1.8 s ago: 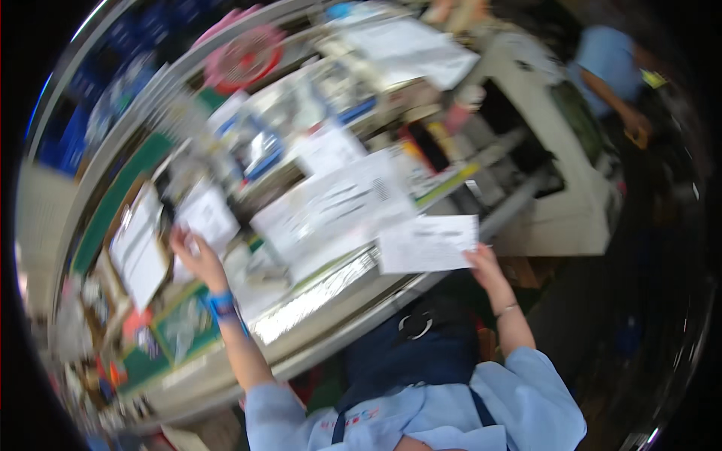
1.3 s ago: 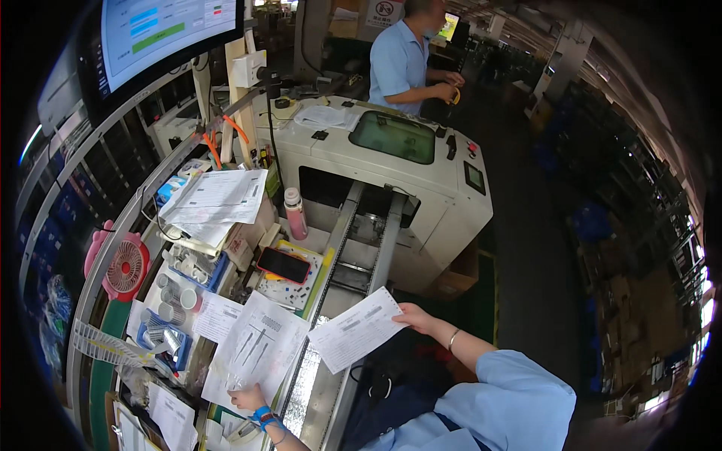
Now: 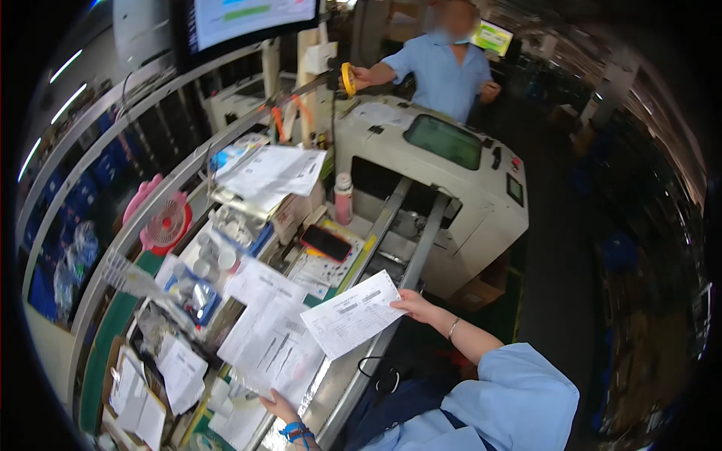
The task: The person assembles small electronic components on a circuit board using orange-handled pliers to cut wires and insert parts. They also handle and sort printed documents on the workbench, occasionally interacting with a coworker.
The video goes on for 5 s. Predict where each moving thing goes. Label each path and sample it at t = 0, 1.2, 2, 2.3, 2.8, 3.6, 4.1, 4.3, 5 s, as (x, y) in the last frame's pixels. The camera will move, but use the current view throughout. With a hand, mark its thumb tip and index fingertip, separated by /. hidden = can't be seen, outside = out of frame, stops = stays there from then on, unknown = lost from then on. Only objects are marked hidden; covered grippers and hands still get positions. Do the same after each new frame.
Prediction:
small perforated barcode form: (353, 315) (323, 319) (345, 306) (325, 306) (312, 334) (346, 337) (323, 368) (343, 360) (298, 346)
printed sheet with clear plastic sleeve: (276, 350) (293, 345) (316, 324) (299, 351) (294, 358) (281, 357) (289, 335) (300, 350) (313, 373)
left hand: (271, 389)/(260, 390) (328, 374)/(325, 369) (282, 333)/(275, 330) (276, 360)/(270, 359) (267, 368)/(269, 369) (267, 384)/(268, 378) (294, 407)/(282, 410) (263, 362)/(235, 353) (267, 376)/(270, 372)
right hand: (391, 305)/(385, 299) (352, 339)/(346, 335) (381, 274)/(372, 274) (359, 298)/(355, 293) (339, 313)/(336, 307) (364, 318)/(360, 315) (340, 334)/(335, 332) (344, 319)/(338, 322) unknown

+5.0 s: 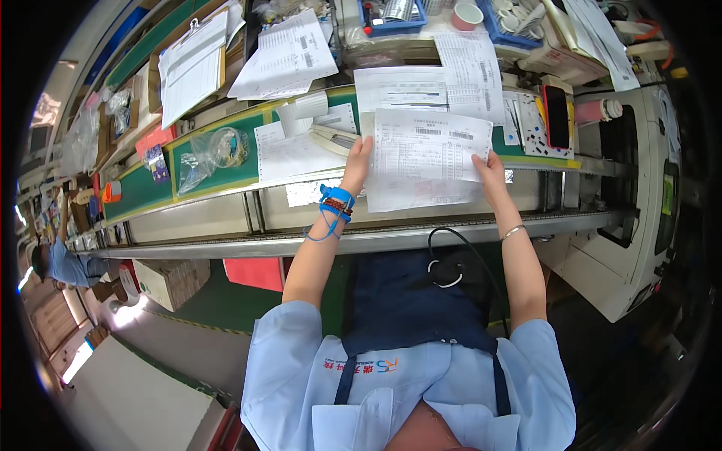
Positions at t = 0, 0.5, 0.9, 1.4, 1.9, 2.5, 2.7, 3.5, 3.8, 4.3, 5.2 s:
small perforated barcode form: (431, 147) (429, 147) (481, 119) (468, 126) (475, 198) (473, 110) (474, 106) (461, 155) (493, 158) (497, 154) (491, 151)
printed sheet with clear plastic sleeve: (423, 192) (424, 189) (424, 159) (421, 167) (460, 144) (484, 100) stops
large printed sheet with black lines: (404, 92) (404, 92) (404, 92) (404, 92) (404, 92) (406, 107) (431, 99) (434, 115) (459, 122) (459, 117) (446, 115)
white perforated printed form: (299, 149) (299, 149) (299, 149) (299, 149) (299, 149) (299, 149) (299, 149) (299, 149) (299, 149) (303, 145) (259, 178)
left hand: (369, 138)/(374, 136) (378, 141)/(381, 138) (368, 134)/(374, 135) (367, 136)/(370, 135) (409, 135)/(410, 133) (373, 99)/(357, 92) (382, 88)/(379, 79) (438, 216)/(426, 201) (315, 157)/(303, 148) (282, 157)/(259, 161) (244, 202)/(240, 191)

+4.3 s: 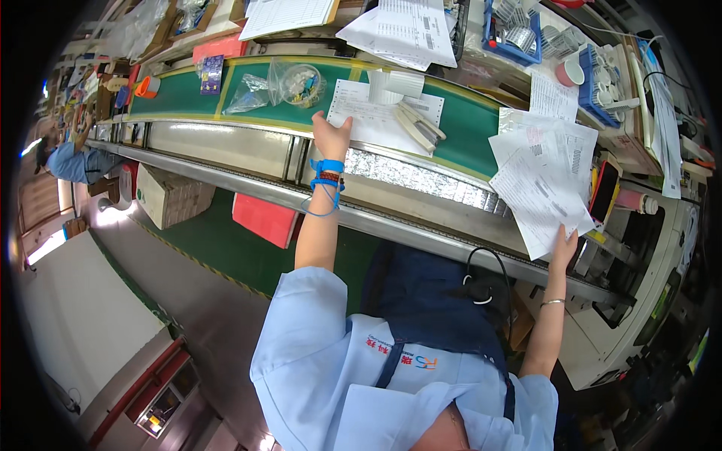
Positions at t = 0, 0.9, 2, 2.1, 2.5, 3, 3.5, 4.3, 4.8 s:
small perforated barcode form: (541, 201) (537, 195) (557, 293) (543, 306) (493, 354) (456, 365) (487, 368) (549, 321) (477, 254)
large printed sheet with black lines: (530, 156) (520, 149) (575, 253) (571, 274) (528, 349) (486, 357) (537, 374) (594, 336) (465, 269)
white perforated printed form: (378, 116) (332, 129) (463, 248) (483, 256) (528, 287) (529, 318) (567, 337) hidden hidden
left hand: (349, 119)/(324, 113) (299, 146)/(297, 134) (444, 202)/(456, 197) (474, 239)/(480, 230) (512, 273)/(518, 273) (532, 314)/(534, 305) (539, 346)/(535, 340) (556, 285)/(561, 269) (383, 214)/(375, 197)
right hand: (563, 226)/(567, 221) (558, 215)/(563, 211) (567, 324)/(572, 319) (550, 339)/(555, 335) (487, 370)/(487, 370) (447, 380)/(443, 381) (483, 390)/(483, 388) (565, 339)/(570, 333) (528, 262)/(533, 252)

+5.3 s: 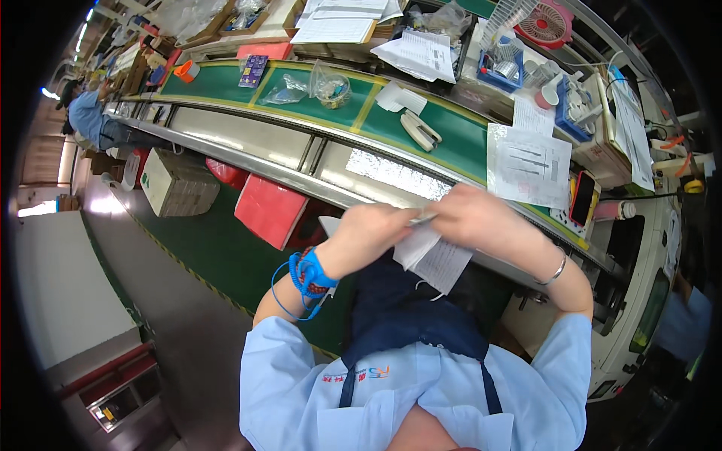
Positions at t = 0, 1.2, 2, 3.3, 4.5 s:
small perforated barcode form: (434, 254) (347, 191) (343, 168) (426, 173) (454, 141)
large printed sheet with black lines: (406, 242) (356, 218) (346, 189) (413, 192) (447, 178)
small teal clip: hidden hidden (345, 121) (430, 145) (426, 102)
left hand: (404, 234)/(416, 208) (310, 192)/(310, 190) (319, 160)/(322, 156) (403, 149)/(406, 145) (434, 120)/(429, 103)
right hand: (456, 223)/(454, 219) (381, 112)/(381, 108) (336, 114)/(336, 113) (430, 144)/(439, 131) (552, 202)/(564, 214)

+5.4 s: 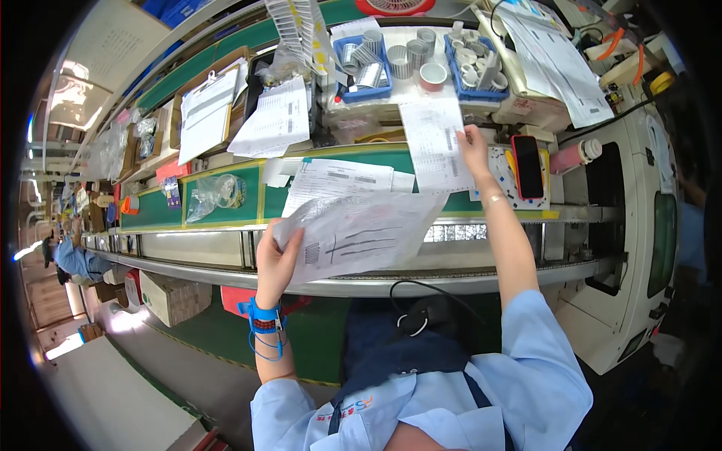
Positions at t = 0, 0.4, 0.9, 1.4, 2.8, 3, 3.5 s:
printed sheet with clear plastic sleeve: (355, 233) (321, 225) (264, 276) (212, 290) (217, 260) (261, 268) (302, 267)
small printed barcode slip: (437, 143) (388, 262) (273, 283) (213, 291) (211, 258) (252, 267) (301, 266)
left hand: (300, 231)/(295, 229) (292, 221)/(292, 211) (237, 266)/(243, 255) (186, 283)/(186, 277) (199, 246)/(197, 239) (231, 244)/(231, 235) (272, 254)/(269, 244)
right hand: (457, 133)/(462, 131) (438, 224)/(432, 214) (269, 249)/(277, 237) (239, 272)/(223, 252) (233, 241)/(227, 226) (285, 252)/(279, 244) (358, 245)/(360, 235)

